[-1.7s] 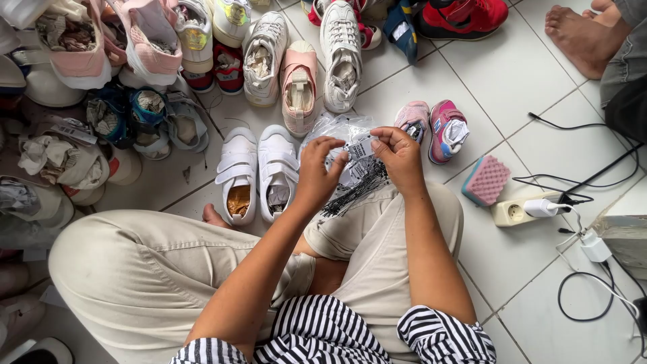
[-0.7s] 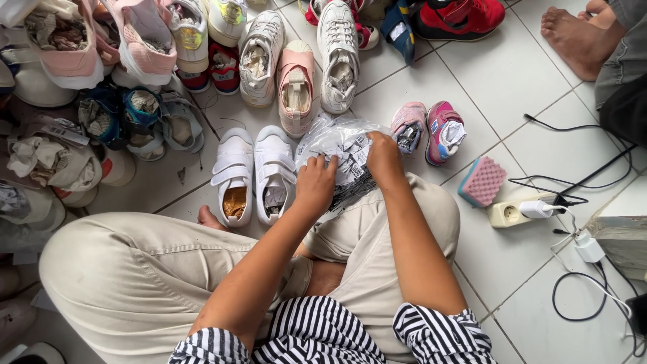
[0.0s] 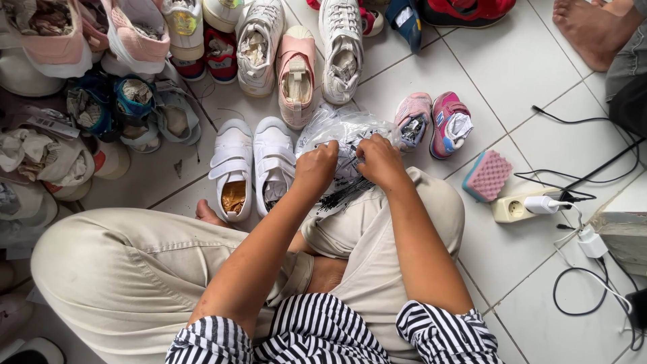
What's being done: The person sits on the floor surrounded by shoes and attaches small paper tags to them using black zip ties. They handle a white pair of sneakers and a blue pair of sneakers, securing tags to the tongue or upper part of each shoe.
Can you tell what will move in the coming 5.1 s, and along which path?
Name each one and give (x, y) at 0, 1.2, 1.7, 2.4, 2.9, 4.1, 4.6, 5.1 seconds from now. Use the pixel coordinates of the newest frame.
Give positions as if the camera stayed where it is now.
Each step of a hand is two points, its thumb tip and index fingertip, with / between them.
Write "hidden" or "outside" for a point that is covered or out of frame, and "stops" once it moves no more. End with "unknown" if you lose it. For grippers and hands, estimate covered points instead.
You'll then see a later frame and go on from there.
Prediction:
clear plastic bag of tags and ties: (346, 157) (342, 156) (340, 151) (337, 152) (352, 143) (348, 145) (347, 150) (348, 156)
left hand: (325, 156)/(330, 153) (326, 145)/(327, 140) (310, 174)/(320, 149) (326, 214)/(323, 195) (341, 187)/(337, 176) (324, 184)/(325, 179) (342, 178)/(333, 167) (324, 167)/(325, 168)
right hand: (360, 165)/(359, 157) (351, 160)/(353, 133) (346, 153)/(356, 156) (344, 171)/(341, 161) (348, 177)/(342, 141) (351, 155)/(364, 167) (335, 163)/(339, 171) (350, 161)/(347, 155)

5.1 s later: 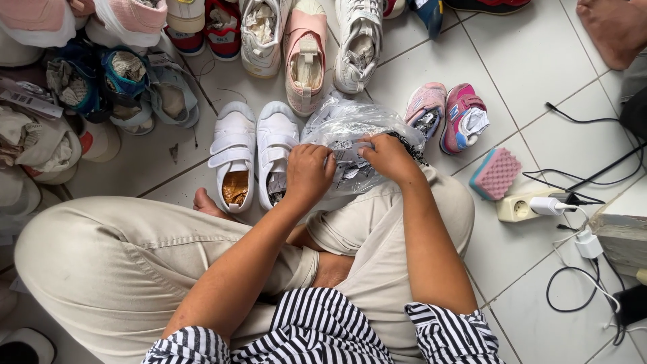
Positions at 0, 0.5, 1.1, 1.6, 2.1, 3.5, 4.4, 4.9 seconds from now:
clear plastic bag of tags and ties: (357, 145) (356, 140) (351, 133) (403, 103) (416, 107) (391, 142) stops
left hand: (332, 155)/(332, 156) (326, 153)/(326, 150) (341, 197)/(337, 147) (363, 124)/(363, 125) (426, 18)/outside (350, 149)/(350, 146) (362, 152)/(362, 153) (358, 157)/(356, 155)
right hand: (359, 150)/(355, 143) (359, 156)/(360, 138) (339, 157)/(338, 143) (386, 126)/(379, 123) (414, 106)/(415, 108) (387, 143)/(372, 134) (378, 164)/(380, 155) (388, 157)/(392, 155)

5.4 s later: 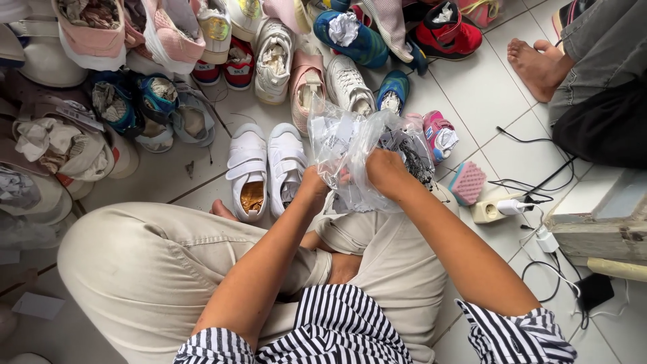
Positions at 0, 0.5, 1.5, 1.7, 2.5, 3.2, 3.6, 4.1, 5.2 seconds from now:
clear plastic bag of tags and ties: (366, 157) (366, 155) (377, 151) (385, 137) (366, 152) (361, 149) (372, 143) (363, 148) (363, 148)
small white paper tag: hidden hidden hidden hidden hidden (365, 140) (365, 141) (356, 154) (346, 148)
left hand: (345, 163)/(346, 168) (346, 162)/(343, 158) (334, 158)/(330, 150) (348, 163)/(344, 151) (347, 160)/(325, 128) (323, 171)/(322, 145) (343, 164)/(357, 141) (349, 159)/(352, 151) (351, 168)/(350, 168)
right hand: (373, 165)/(375, 170) (372, 165)/(375, 171) (371, 134)/(381, 134) (370, 120)/(381, 124) (349, 179)/(352, 186) (362, 159)/(365, 163) (365, 167)/(364, 168) (369, 143)/(366, 150) (352, 154)/(351, 160)

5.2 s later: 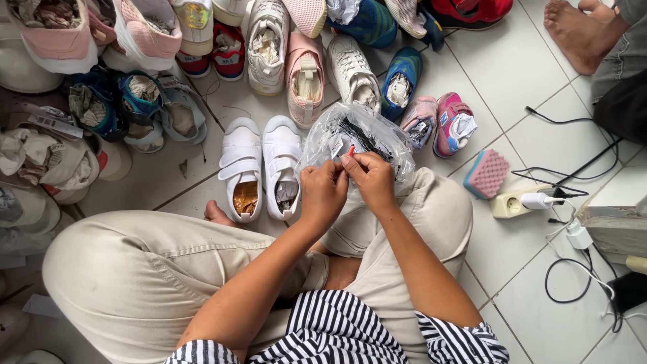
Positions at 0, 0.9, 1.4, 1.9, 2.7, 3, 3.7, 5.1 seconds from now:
small red sticker: (351, 151) hidden hidden hidden hidden hidden (351, 151) (376, 140)
left hand: (344, 172)/(342, 172) (335, 158)/(334, 160) (333, 159)/(334, 161) (333, 161)/(333, 164) (333, 160)/(333, 163) (333, 159)/(333, 162) (325, 147)/(325, 148) (327, 147)/(334, 141)
right hand: (344, 156)/(344, 162) (344, 162)/(341, 154) (340, 162)/(340, 157) (340, 164)/(339, 159) (339, 162)/(339, 158) (339, 161)/(339, 157) (350, 157)/(355, 154) (360, 153)/(363, 142)

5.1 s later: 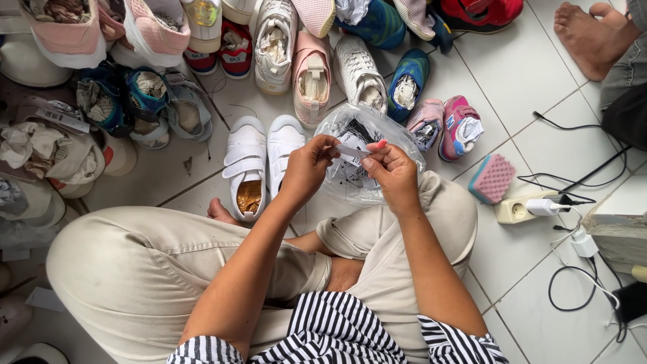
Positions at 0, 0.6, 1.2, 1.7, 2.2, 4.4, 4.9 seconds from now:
small white paper tag: (350, 152) (350, 151) (350, 151) (353, 162) (276, 166) (271, 179) (282, 177)
small red sticker: (381, 145) (360, 160) (367, 150) (374, 148) (323, 197) (300, 207) (300, 207)
left hand: (332, 151)/(339, 145) (331, 150)/(329, 127) (340, 154)/(340, 145) (345, 161)/(347, 162) (271, 171)/(268, 166) (264, 178)/(263, 172) (275, 176)/(276, 172)
right hand: (365, 158)/(368, 147) (353, 174)/(352, 163) (361, 161)/(363, 156) (358, 163)/(361, 160) (327, 209)/(322, 201) unknown

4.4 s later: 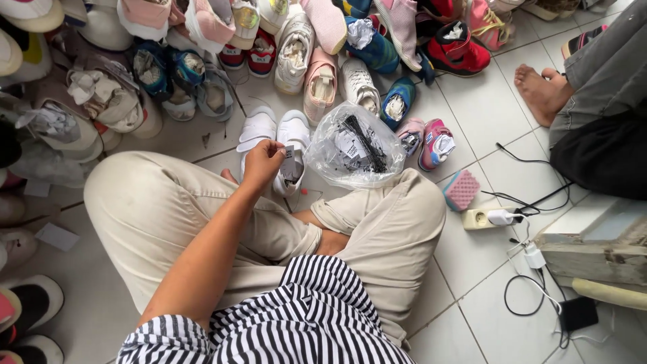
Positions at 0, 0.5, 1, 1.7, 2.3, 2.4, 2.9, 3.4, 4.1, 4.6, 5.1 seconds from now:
small white paper tag: (289, 153) (300, 150) (309, 157) (320, 154) (320, 153) (320, 154) (326, 155) (324, 154) stops
single black zip tie: hidden hidden hidden hidden hidden hidden (369, 137) (362, 117) (367, 134) (363, 149) (343, 143)
left hand: (284, 150)/(283, 146) (295, 149)/(295, 146) (306, 151)/(307, 148) (317, 147)/(318, 144) (316, 147)/(318, 143) (315, 147)/(317, 143) (327, 149)/(327, 148) (328, 158)/(326, 157) (321, 144)/(322, 143) (320, 141)/(322, 141) (319, 142)/(323, 138)

